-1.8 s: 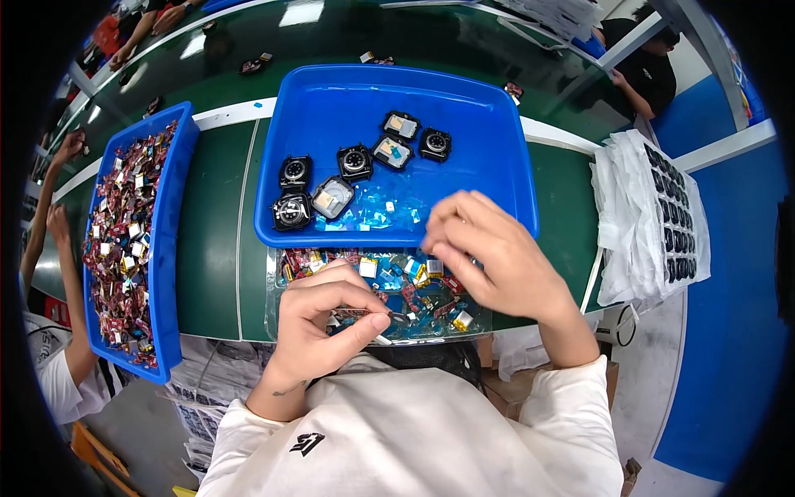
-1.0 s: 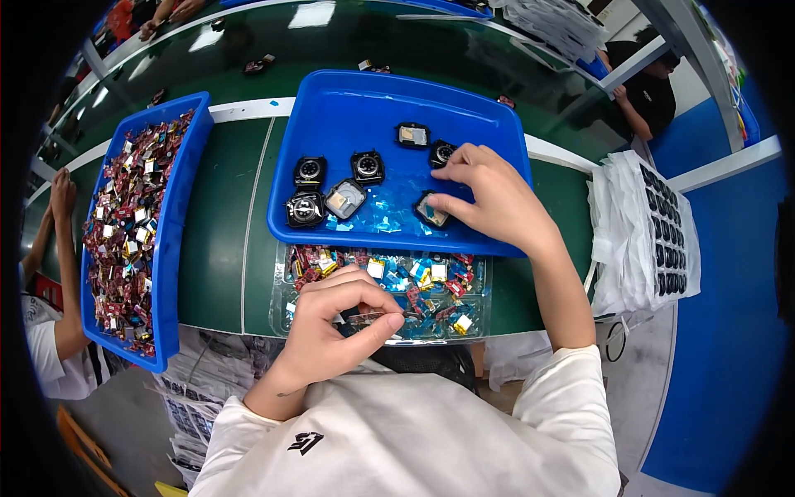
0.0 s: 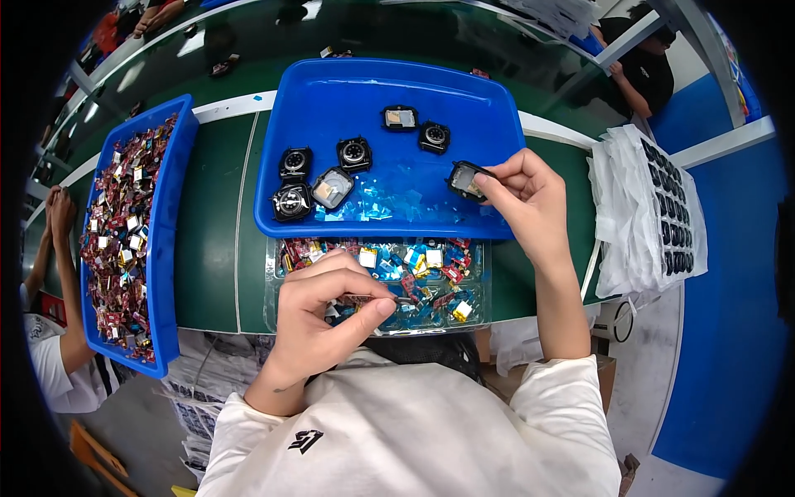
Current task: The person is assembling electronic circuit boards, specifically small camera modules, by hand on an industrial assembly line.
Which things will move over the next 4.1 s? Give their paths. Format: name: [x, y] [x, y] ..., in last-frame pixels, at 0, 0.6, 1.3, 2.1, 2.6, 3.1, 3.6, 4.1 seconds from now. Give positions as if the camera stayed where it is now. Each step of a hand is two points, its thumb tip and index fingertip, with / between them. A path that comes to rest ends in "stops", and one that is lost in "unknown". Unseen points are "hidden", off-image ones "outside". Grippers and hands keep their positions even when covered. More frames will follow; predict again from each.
black smartwatch case: [470, 181] [428, 252] [436, 255] [442, 260] [433, 270] [534, 97] [558, 109] hidden
red circuit board with battery: [366, 299] [382, 260] [404, 267] [423, 272] [416, 268] [524, 91] [553, 106] hidden
red circuit board with battery: hidden hidden hidden hidden hidden hidden [406, 279] [388, 272]
left hand: [390, 304]/[385, 297] [404, 258]/[403, 253] [411, 274]/[412, 249] [406, 287]/[402, 275] [400, 278]/[381, 265] [404, 286]/[400, 282] [407, 298]/[406, 276] [380, 275]/[381, 267]
right hand: [483, 175]/[493, 171] [424, 265]/[417, 225] [435, 251]/[435, 230] [432, 264]/[444, 253] [422, 278]/[434, 256] [540, 87]/[538, 83] [565, 103]/[566, 107] [557, 99]/[554, 93]

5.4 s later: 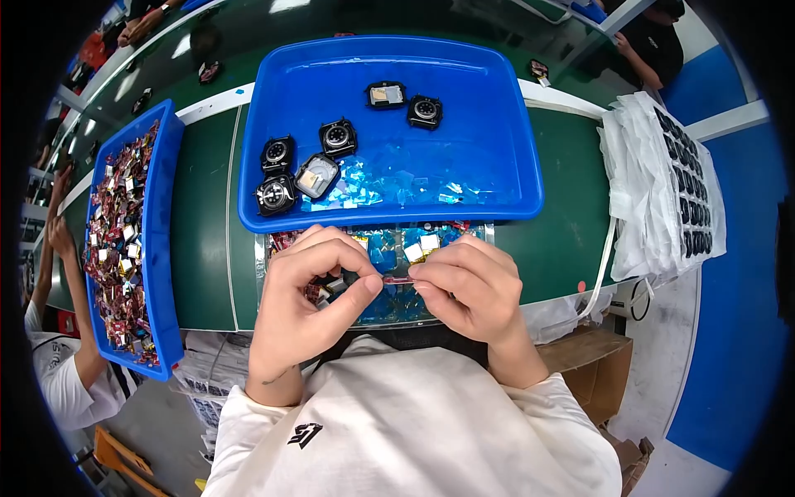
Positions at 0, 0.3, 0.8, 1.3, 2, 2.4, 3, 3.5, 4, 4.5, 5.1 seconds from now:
black smartwatch case: [386, 94] [386, 94] [386, 94] [386, 94] [386, 94] [386, 94] [415, 159] [408, 251] [404, 251] [426, 245] [425, 258]
red circuit board with battery: [397, 281] [402, 277] [381, 260] [373, 271] [375, 289] [318, 297] [283, 304] [345, 266] [348, 261] [385, 257] [405, 265]
left hand: [376, 283]/[368, 277] [375, 282]/[371, 270] [381, 269]/[368, 265] [398, 286]/[390, 272] [412, 306]/[408, 296] [376, 301]/[376, 292] [365, 294]/[359, 284] [392, 264]/[393, 255] [394, 262]/[394, 253] [392, 272]/[387, 254] [400, 275]/[387, 271]
right hand: [416, 278]/[422, 268] [420, 276]/[428, 272] [418, 280]/[422, 236] [420, 266]/[428, 247] [435, 311]/[439, 307] [421, 228]/[412, 202] [412, 148]/[399, 114] [415, 261]/[419, 228] [411, 261]/[414, 237] [429, 246]/[448, 226] [423, 264]/[426, 246]

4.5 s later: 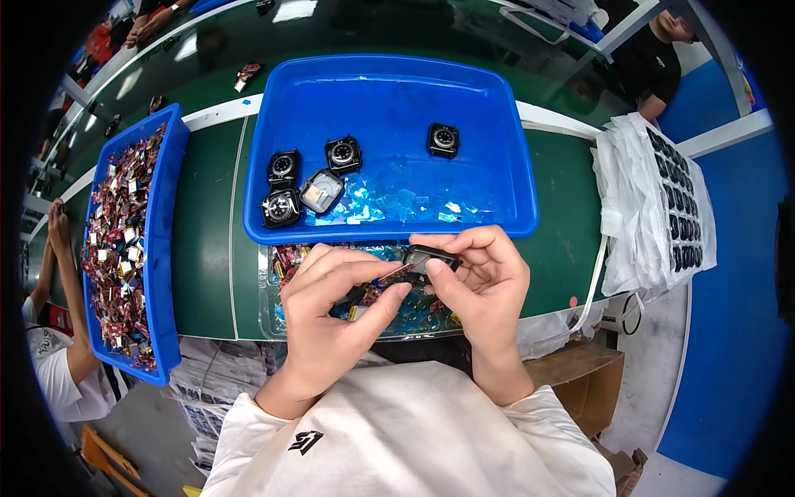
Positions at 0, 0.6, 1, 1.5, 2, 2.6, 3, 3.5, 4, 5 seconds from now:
black smartwatch case: [430, 261] [430, 273] [432, 277] [539, 91] [548, 87] [537, 83] stops
red circuit board with battery: [396, 271] [415, 278] [415, 275] [530, 83] [544, 86] [537, 81] stops
red circuit board with battery: hidden hidden hidden hidden hidden hidden [438, 275] [419, 280] [406, 280] [402, 279]
left hand: [394, 286]/[390, 268] [402, 289]/[390, 284] [404, 288]/[390, 277] [400, 293]/[402, 266] [397, 289]/[386, 281] [407, 267]/[407, 263] [400, 282]/[395, 265] [413, 285]/[416, 264] [395, 293]/[389, 271] [391, 293]/[375, 285]
right hand: [430, 262]/[448, 243] [424, 278]/[428, 261] [415, 284]/[429, 272] [541, 81]/[534, 82] [553, 83]/[558, 90] [483, 235]/[480, 225] [470, 269]/[464, 261] [428, 281]/[430, 264] [417, 281]/[417, 269] [420, 281]/[421, 262]

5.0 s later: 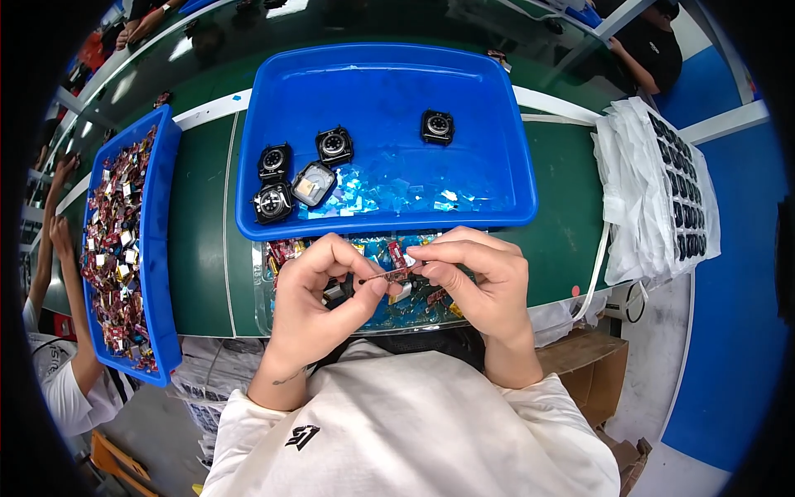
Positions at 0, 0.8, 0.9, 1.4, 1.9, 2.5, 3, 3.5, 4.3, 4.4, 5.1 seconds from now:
black smartwatch case: [436, 127] [436, 127] [436, 127] [436, 127] [442, 157] [404, 262] [404, 255] [418, 251] [433, 268] [440, 222] [545, 76]
red circuit board with battery: [396, 272] [376, 297] [376, 296] [325, 285] [319, 295] [352, 278] [354, 266] [388, 258] [410, 271] [432, 222] [540, 74]
left hand: [385, 287]/[369, 279] [411, 305]/[405, 296] [411, 304]/[406, 297] [372, 277]/[372, 274] [380, 282]/[379, 279] [391, 268]/[386, 263] [390, 255]/[388, 250] [382, 266]/[379, 258] [405, 279]/[394, 289] [406, 285]/[392, 291] [425, 290]/[436, 263]
right hand: [415, 273]/[415, 254] [432, 285]/[424, 297] [434, 284]/[426, 296] [442, 204]/[438, 186] [449, 156]/[434, 132] [407, 270]/[391, 226] [405, 260]/[393, 229] [421, 249]/[417, 222] [427, 263]/[426, 240] [453, 223]/[443, 196] [552, 70]/[555, 72]

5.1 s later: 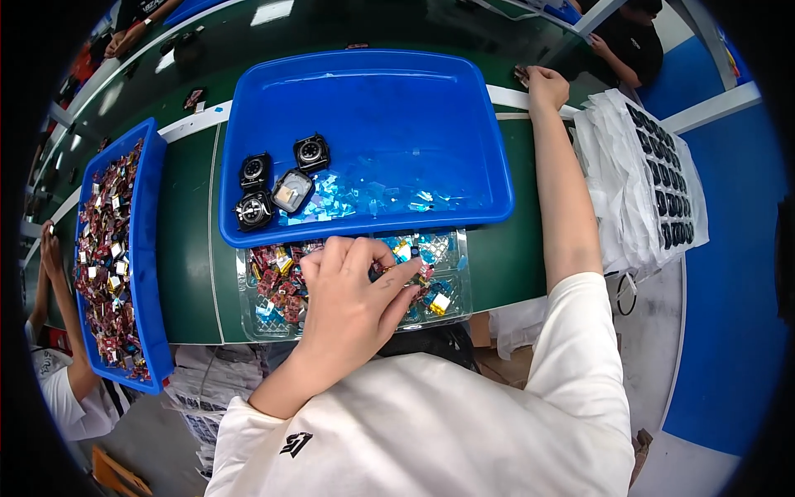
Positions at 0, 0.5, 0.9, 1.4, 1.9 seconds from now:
black smartwatch case: [524, 76] [499, 73] stops
red circuit board with battery: [519, 73] [498, 72] stops
red circuit board with battery: [420, 273] [400, 278] [374, 287] [375, 282] [358, 285]
left hand: [406, 291]/[415, 264] [388, 274]/[389, 264] [359, 288]/[355, 279] [364, 299]/[356, 278] [375, 289]/[369, 279]
right hand: [532, 69]/[535, 71] [427, 229]/[408, 209] [385, 281]/[377, 266] [387, 278]/[388, 264] [397, 263]/[403, 269]

